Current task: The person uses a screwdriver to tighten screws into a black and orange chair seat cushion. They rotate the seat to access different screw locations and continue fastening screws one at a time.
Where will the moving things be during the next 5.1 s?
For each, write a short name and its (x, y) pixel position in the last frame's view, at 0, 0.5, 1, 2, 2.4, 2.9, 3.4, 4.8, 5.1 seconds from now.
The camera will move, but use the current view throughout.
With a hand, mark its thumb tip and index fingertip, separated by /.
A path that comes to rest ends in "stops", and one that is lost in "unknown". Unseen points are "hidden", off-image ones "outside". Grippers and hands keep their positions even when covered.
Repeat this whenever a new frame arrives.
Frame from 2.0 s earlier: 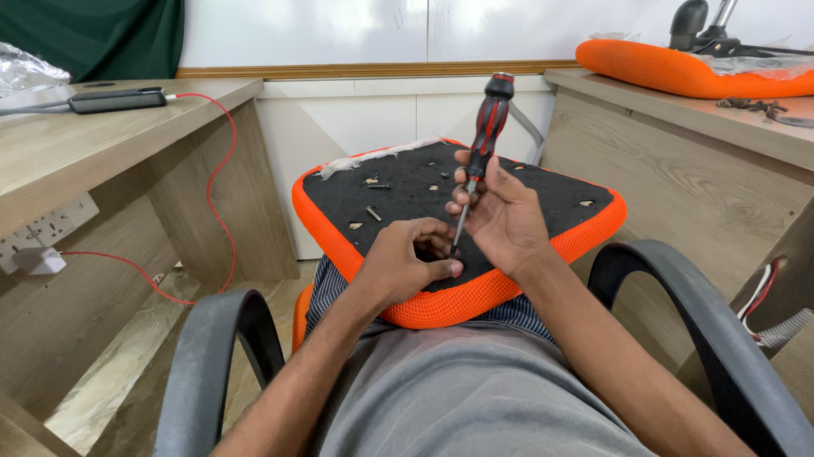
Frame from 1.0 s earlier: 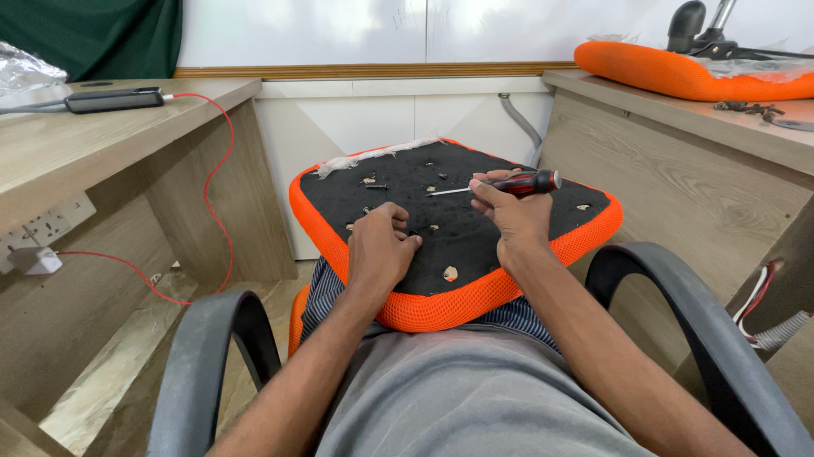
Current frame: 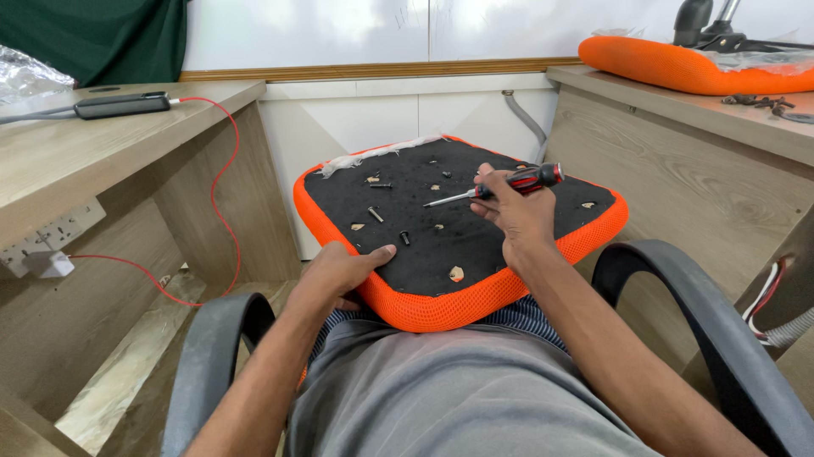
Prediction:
red and black screwdriver: (509, 184) (578, 155) (572, 141) (544, 196) (556, 198) (587, 208) (586, 214) (487, 184) (489, 179)
black and orange seat cushion: (452, 222) (432, 223) (415, 225) (399, 219) (409, 219) (417, 225) (429, 229) (442, 233) (442, 233)
short black screw: (404, 237) (368, 233) (313, 240) (305, 215) (319, 224) (308, 236) (326, 239) hidden hidden
long silver screw: (375, 215) (349, 208) (318, 209) (326, 191) (340, 191) (360, 200) (361, 221) hidden hidden
dark metal screw: (380, 185) (367, 181) (351, 181) (370, 163) (382, 160) (391, 166) (403, 171) hidden hidden
shiny silver screw: (476, 177) (469, 178) (453, 189) (458, 191) (471, 192) (491, 200) (516, 200) (470, 193) (472, 190)
small dark screw: (446, 174) (435, 176) (420, 181) (424, 180) (441, 177) (460, 184) (473, 186) hidden hidden
left hand: (392, 250)/(362, 258) (341, 245)/(327, 251) (291, 247)/(281, 257) (262, 218)/(257, 213) (274, 211)/(264, 213) (283, 211)/(280, 207) (311, 206)/(293, 213) (438, 185)/(422, 167) (437, 187)/(432, 181)
right hand: (486, 169)/(488, 178) (556, 131)/(553, 131) (550, 154)/(555, 163) (528, 216)/(542, 219) (540, 217)/(559, 223) (550, 218)/(567, 233) (550, 228)/(581, 240) (473, 200)/(477, 183) (477, 197)/(486, 191)

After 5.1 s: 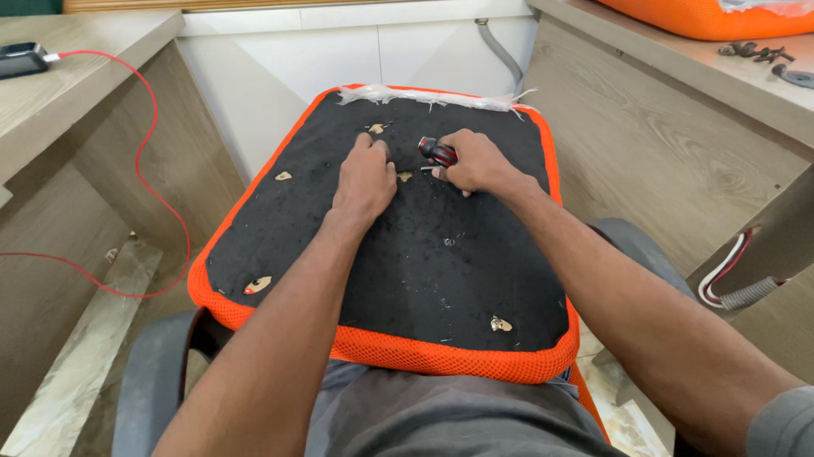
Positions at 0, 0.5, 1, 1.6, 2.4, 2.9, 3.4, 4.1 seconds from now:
red and black screwdriver: (448, 155) (444, 164) (443, 150) (465, 122) (448, 132) (460, 132) (455, 133) (436, 129)
shiny silver screw: (429, 169) (424, 177) (411, 185) stops
left hand: (391, 167)/(385, 160) (403, 177)/(381, 158) (394, 171)/(389, 150) (429, 206)/(433, 194) (444, 215)/(448, 213) (442, 233)/(444, 214) (441, 233)/(442, 217) (445, 218)/(438, 212)
right hand: (435, 176)/(445, 169) (431, 183)/(438, 166) (417, 164)/(438, 158) (428, 72)/(452, 101) (412, 85)/(435, 119) (430, 83)/(451, 119) (424, 84)/(442, 121) (415, 137)/(417, 137)

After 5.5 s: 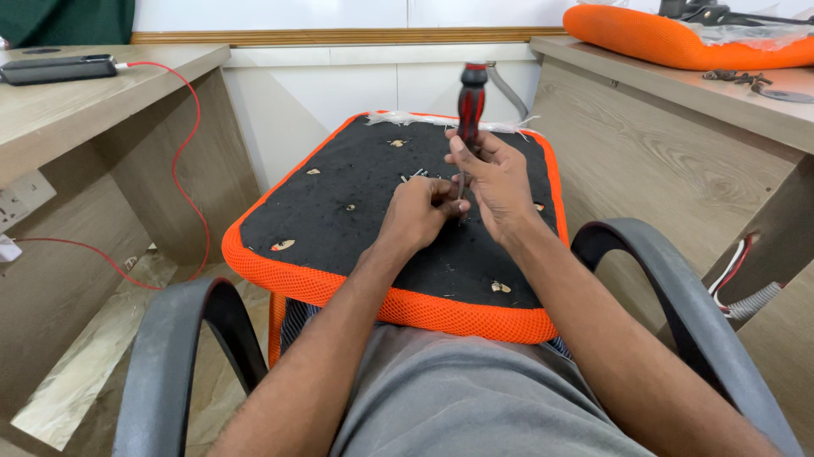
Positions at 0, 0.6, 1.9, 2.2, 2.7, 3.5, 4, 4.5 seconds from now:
left hand: (465, 205)/(459, 208) (464, 221)/(457, 208) (462, 227)/(455, 210) stops
right hand: (457, 140)/(448, 137) (459, 140)/(454, 131) (468, 136)/(465, 130) (460, 141)/(463, 132) (464, 137)/(465, 131) (453, 146)/(468, 129) (462, 140)/(462, 130) (467, 138)/(461, 131)

